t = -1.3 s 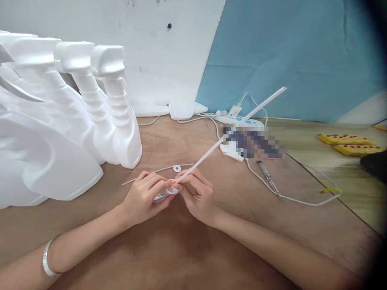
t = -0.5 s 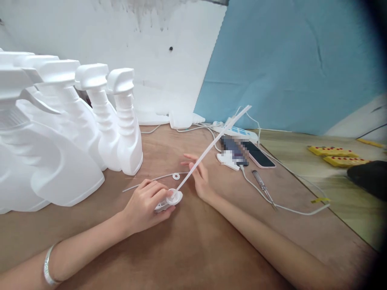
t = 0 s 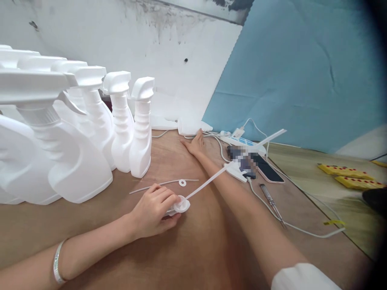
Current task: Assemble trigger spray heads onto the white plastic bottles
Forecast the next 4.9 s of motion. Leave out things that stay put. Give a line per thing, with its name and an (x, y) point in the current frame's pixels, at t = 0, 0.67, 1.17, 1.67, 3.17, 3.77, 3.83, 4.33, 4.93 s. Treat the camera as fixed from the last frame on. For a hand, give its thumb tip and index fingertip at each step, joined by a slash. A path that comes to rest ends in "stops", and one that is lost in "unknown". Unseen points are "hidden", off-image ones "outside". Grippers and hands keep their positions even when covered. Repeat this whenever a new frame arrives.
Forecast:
white trigger spray head: (179, 206) (179, 206) (180, 206) (181, 206) (165, 195) (157, 209) (155, 212) (142, 182) (143, 188)
white plastic bottle: (192, 126) (194, 121) outside hidden (238, 160) (219, 190) (216, 192) (215, 184) (206, 181)
thin white dip tube: (230, 165) (215, 169) (215, 157) (209, 160) hidden hidden hidden hidden hidden
left hand: (177, 211)/(179, 204) (176, 212)/(179, 205) (177, 210)/(179, 205) (177, 210)/(181, 205) (178, 202)/(173, 189) (169, 210)/(165, 199) (165, 214)/(163, 196) (159, 183)/(155, 179) (160, 188)/(157, 188)
right hand: (183, 141)/(201, 129) (192, 128)/(201, 121) (374, 63)/(324, 57) unknown

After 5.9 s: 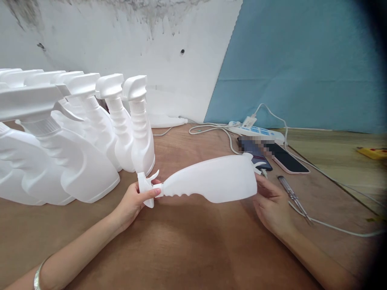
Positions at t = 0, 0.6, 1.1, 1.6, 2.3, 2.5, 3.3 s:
white plastic bottle: (213, 179) (219, 183) (218, 185) (222, 193) (219, 186) (221, 185) (217, 185)
left hand: (161, 189)/(160, 184) (162, 189)/(161, 186) (165, 195)/(161, 187) (159, 183)/(157, 187) (168, 198)/(162, 192) (166, 196)/(162, 191) (166, 193)/(163, 190)
right hand: (245, 190)/(248, 174) (248, 193)/(253, 185) (243, 195)/(250, 167) (245, 202)/(262, 189) (245, 191)/(244, 174) unknown

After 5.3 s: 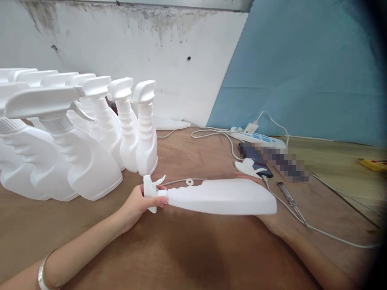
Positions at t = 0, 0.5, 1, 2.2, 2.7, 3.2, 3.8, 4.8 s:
white trigger spray head: (151, 190) (153, 193) (156, 198) hidden hidden hidden (124, 157) (75, 111)
white plastic bottle: (224, 197) (220, 194) (218, 197) (166, 248) (197, 246) (184, 252) (136, 198) (101, 179)
left hand: (168, 198)/(165, 191) (171, 206)/(166, 196) (171, 211)/(167, 201) unknown
right hand: (244, 203)/(239, 177) (242, 200)/(236, 187) (242, 194)/(232, 189) (227, 281)/(200, 239) outside/(205, 205) outside/(184, 206) (158, 239)/(159, 184) (175, 190)/(174, 169)

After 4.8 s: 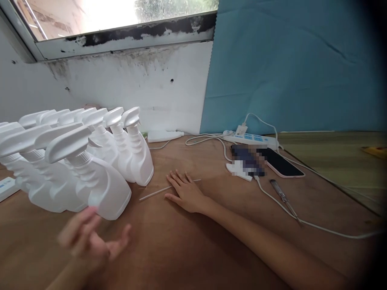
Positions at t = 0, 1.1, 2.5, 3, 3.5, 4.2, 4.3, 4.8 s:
white trigger spray head: (239, 170) (201, 186) hidden (186, 209) (192, 215) (199, 212) (198, 214) (192, 219)
small white ring gasket: hidden (184, 188) hidden hidden hidden (192, 208) (190, 210) (190, 214)
left hand: (127, 218)/(104, 202) (185, 222)/(188, 193) unknown
right hand: (166, 195)/(167, 176) (205, 190)/(202, 182) unknown

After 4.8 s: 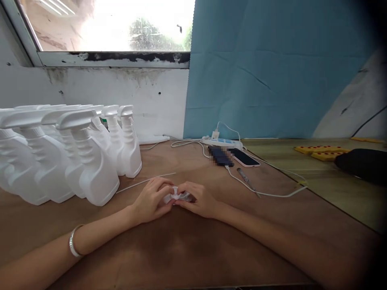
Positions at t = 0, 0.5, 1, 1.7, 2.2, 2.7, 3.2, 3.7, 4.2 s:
thin white dip tube: (146, 180) (146, 180) (146, 180) (146, 180) (145, 181) (198, 146) (212, 155) (204, 153) (202, 139)
right hand: (177, 201)/(178, 195) (178, 200)/(177, 196) (177, 200)/(177, 180) (184, 188)/(178, 176) (162, 177)/(161, 173) (192, 164)/(188, 164) (187, 173)/(185, 177) (184, 174)/(183, 178) (174, 182)/(176, 184)

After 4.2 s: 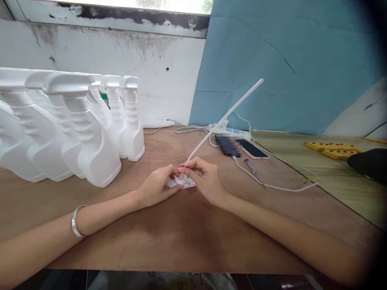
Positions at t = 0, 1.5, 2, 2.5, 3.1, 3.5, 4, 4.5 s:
white plastic bottle: (157, 123) (157, 123) (157, 124) (159, 130) hidden hidden hidden (227, 96)
thin white dip tube: (220, 122) (224, 130) (229, 128) (215, 126) (203, 128) (201, 130) (203, 131) (181, 171)
right hand: (182, 169)/(184, 171) (168, 131)/(168, 125) (160, 130)/(161, 126) (167, 131)/(168, 129) outside unknown

